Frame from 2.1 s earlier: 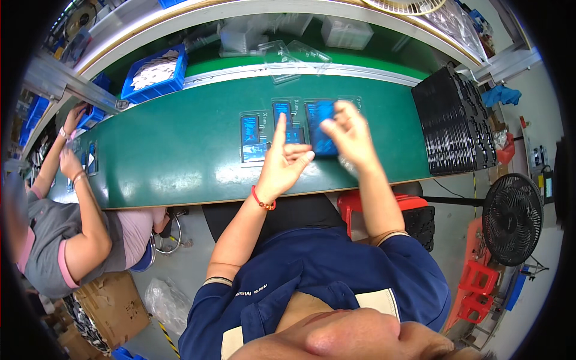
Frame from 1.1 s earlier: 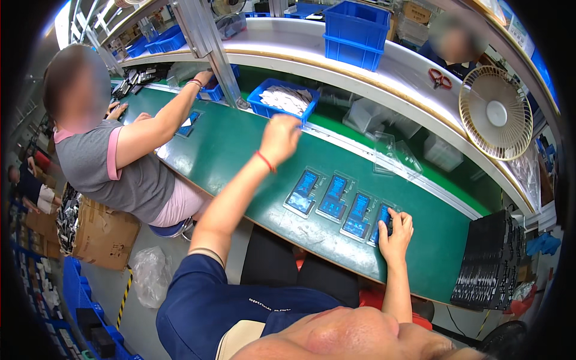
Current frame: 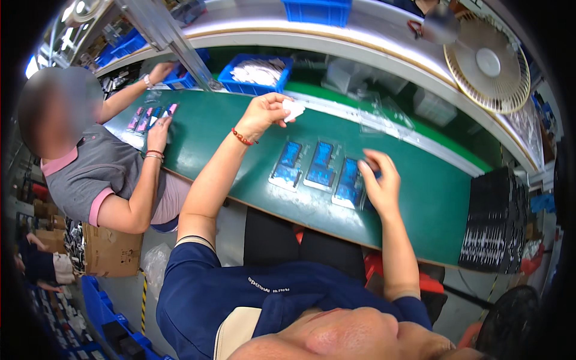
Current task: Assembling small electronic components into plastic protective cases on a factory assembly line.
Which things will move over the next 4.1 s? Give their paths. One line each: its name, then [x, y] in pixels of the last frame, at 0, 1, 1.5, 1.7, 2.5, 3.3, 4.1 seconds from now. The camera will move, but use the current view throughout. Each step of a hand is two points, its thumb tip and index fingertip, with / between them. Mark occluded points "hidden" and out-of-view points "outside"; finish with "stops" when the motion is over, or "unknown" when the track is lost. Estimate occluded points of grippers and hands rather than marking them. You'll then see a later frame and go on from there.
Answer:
blue battery in clear case: [288, 164] [288, 164] [288, 164] [288, 164] [288, 164] [288, 164] [232, 141]
blue battery in clear case: [321, 165] [321, 165] [321, 165] [321, 165] [321, 165] [321, 165] [258, 137]
blue battery in clear case: [348, 183] [348, 183] [348, 183] [348, 183] [348, 183] [348, 183] [280, 155]
blue battery in clear case: [373, 175] [373, 175] [373, 175] [373, 175] [373, 175] [373, 175] [306, 160]
white triangular pick: [292, 110] [288, 170] [182, 137] stops
white triangular pick: [295, 108] [321, 166] hidden hidden hidden hidden [261, 146]
white triangular pick: hidden hidden hidden hidden [252, 66] [351, 180] [281, 157]
left hand: [289, 112]/[292, 102] [286, 165]/[287, 159] [264, 66]/[271, 63] [270, 68]/[278, 67] [251, 67]/[250, 64] [351, 174]/[351, 168] [273, 151]/[260, 130]
right hand: [360, 165]/[367, 154] [319, 177]/[326, 170] [310, 183]/[314, 174] [309, 183]/[312, 176] unknown

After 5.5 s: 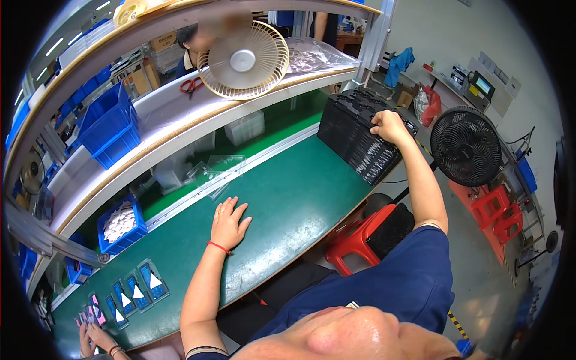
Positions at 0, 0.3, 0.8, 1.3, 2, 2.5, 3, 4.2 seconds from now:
black plastic tray: [380, 112] [400, 121] [404, 236] [399, 231] [387, 229] stops
clear plastic case: hidden hidden hidden hidden hidden [209, 199] [224, 209] [211, 203]
clear plastic case: hidden hidden hidden hidden hidden [206, 201] [221, 210] [236, 223]
clear plastic case: hidden hidden hidden hidden hidden [208, 200] [222, 210] [211, 204]
left hand: [249, 220]/[245, 206] [245, 218]/[242, 205] [239, 219]/[237, 205] [239, 216]/[237, 202] [248, 216]/[243, 204] [203, 210]/[201, 207] [214, 211]/[217, 213] [215, 213]/[213, 209]
right hand: [374, 131]/[375, 122] [402, 144]/[408, 137] [395, 225]/[399, 226] [377, 219]/[381, 222] [283, 198]/[283, 187] [220, 213]/[218, 192] [223, 220]/[231, 205] [226, 219]/[215, 196]

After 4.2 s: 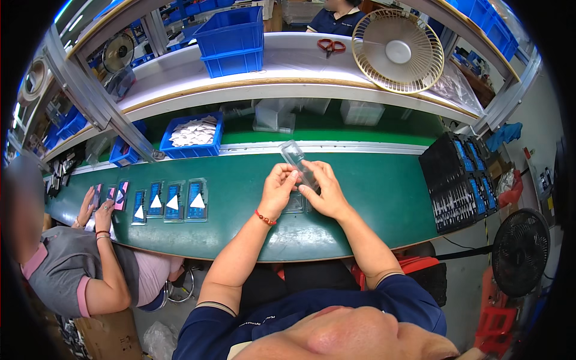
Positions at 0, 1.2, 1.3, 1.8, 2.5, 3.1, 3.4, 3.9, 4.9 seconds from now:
clear plastic case: [297, 162] [255, 171] [262, 173] [280, 181] [279, 185] [280, 195] stops
clear plastic case: [299, 164] [318, 187] [318, 187] [331, 190] [340, 191] stops
clear plastic case: hidden [351, 173] [349, 175] [358, 185] [366, 194] stops
left hand: [297, 174]/[297, 169] [245, 171]/[246, 174] [244, 175]/[241, 177] [289, 198]/[283, 179] [304, 210]/[299, 180] [295, 195]/[287, 170] [292, 187]/[286, 170] [293, 182]/[292, 175] [261, 151]/[260, 148]
right hand: [304, 185]/[306, 159] [344, 184]/[355, 171] [336, 186]/[350, 168] [324, 218]/[335, 189] [329, 218]/[349, 193] [382, 194]/[399, 178] [482, 170]/[484, 173] [479, 168]/[489, 178] [462, 172]/[477, 178]

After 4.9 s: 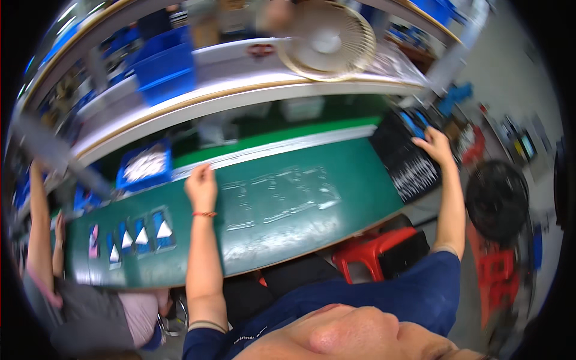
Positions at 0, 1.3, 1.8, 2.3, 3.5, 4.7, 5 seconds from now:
blue L-shaped battery: hidden hidden hidden hidden [242, 197] [226, 206] [226, 206]
blue L-shaped battery: hidden hidden hidden hidden [230, 192] [273, 193] [269, 201]
blue L-shaped battery: hidden hidden hidden hidden [226, 190] [236, 195] [234, 193]
left hand: [210, 167]/[209, 165] [207, 175]/[207, 173] [209, 175]/[209, 173] [209, 174]/[209, 172] [252, 196]/[248, 180] [256, 201]/[251, 186] [244, 194]/[244, 183]
right hand: [415, 141]/[432, 143] [413, 106]/[425, 106] [400, 113]/[408, 114] [399, 109]/[413, 109] [249, 177]/[247, 169] [275, 180]/[271, 171] [270, 190]/[271, 175]

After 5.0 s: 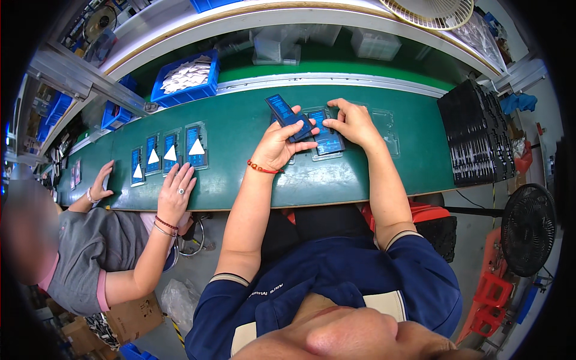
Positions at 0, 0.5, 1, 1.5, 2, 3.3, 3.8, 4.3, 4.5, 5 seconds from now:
clear plastic case: [284, 130] [284, 130] [284, 130] [284, 130] [284, 130] [251, 152] stops
clear plastic case: [326, 137] [326, 137] [326, 137] [326, 137] [326, 137] [285, 143] [281, 148] stops
clear plastic case: [384, 133] [384, 133] [384, 133] [384, 133] [384, 133] [346, 139] stops
blue L-shaped battery: [281, 130] [281, 130] [281, 130] [281, 130] [281, 130] [250, 152] stops
blue L-shaped battery: [325, 134] [324, 141] [324, 141] [324, 141] [324, 141] [282, 142] [281, 147] stops
blue L-shaped battery: [288, 117] [303, 118] [360, 123] [353, 135] [315, 151] stops
blue L-shaped battery: [287, 118] [298, 120] [307, 126] [310, 123] [306, 120] [344, 139] stops
white triangular pick: hidden hidden hidden hidden hidden hidden hidden hidden [183, 69] [171, 76]
left hand: [299, 121]/[300, 109] [309, 131]/[305, 112] [323, 140]/[318, 120] [322, 137]/[316, 116] [320, 133]/[304, 102] [303, 151]/[288, 126] [195, 75]/[197, 65] [185, 76]/[185, 73] [176, 74]/[175, 68] [174, 74]/[173, 71]
right hand: [328, 122]/[331, 108] [328, 121]/[336, 101] [361, 123]/[364, 108] [344, 127]/[349, 102] [377, 6]/outside [345, 132]/[345, 117] [343, 137]/[344, 120] stops

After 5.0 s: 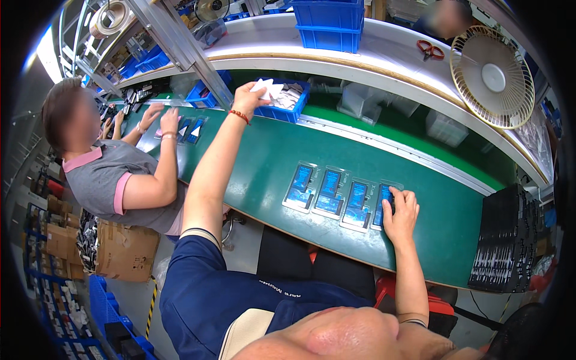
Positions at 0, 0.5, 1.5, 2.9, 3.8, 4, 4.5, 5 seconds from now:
clear plastic case: [301, 186] [301, 186] [301, 186] [301, 186] [204, 146] stops
clear plastic case: [330, 192] [330, 192] [330, 192] [330, 192] [225, 145] stops
clear plastic case: [358, 204] [358, 204] [358, 204] [358, 204] [242, 151] stops
clear plastic case: [386, 206] [386, 206] [386, 206] [386, 204] [270, 154] stops
blue L-shaped battery: [301, 186] [301, 186] [301, 186] [301, 186] [204, 146] stops
blue L-shaped battery: [329, 192] [329, 192] [329, 192] [329, 192] [224, 145] stops
blue L-shaped battery: [357, 204] [357, 204] [357, 204] [357, 204] [242, 151] stops
blue L-shaped battery: [385, 206] [385, 206] [385, 206] [385, 200] [270, 154] stops
white triangular pick: [263, 88] [285, 159] [200, 148] stops
white triangular pick: [266, 89] [286, 160] [329, 195] [332, 196] [228, 149] stops
white triangular pick: [269, 90] [286, 160] [329, 194] [354, 200] [241, 151] stops
white triangular pick: [273, 90] [285, 160] [329, 195] hidden hidden [264, 156] stops
left hand: [266, 87]/[265, 84] [288, 160]/[289, 153] [328, 195]/[331, 174] [305, 138]/[296, 123] [229, 147]/[221, 132] [256, 133]/[248, 119] [388, 182]/[393, 165] [382, 184]/[389, 168]
right hand: [386, 203]/[393, 190] [309, 165]/[311, 165] [335, 184]/[337, 181] [352, 232]/[364, 198] [242, 173]/[252, 146] [259, 159]/[268, 138] [449, 233]/[455, 228] [510, 255]/[518, 246]

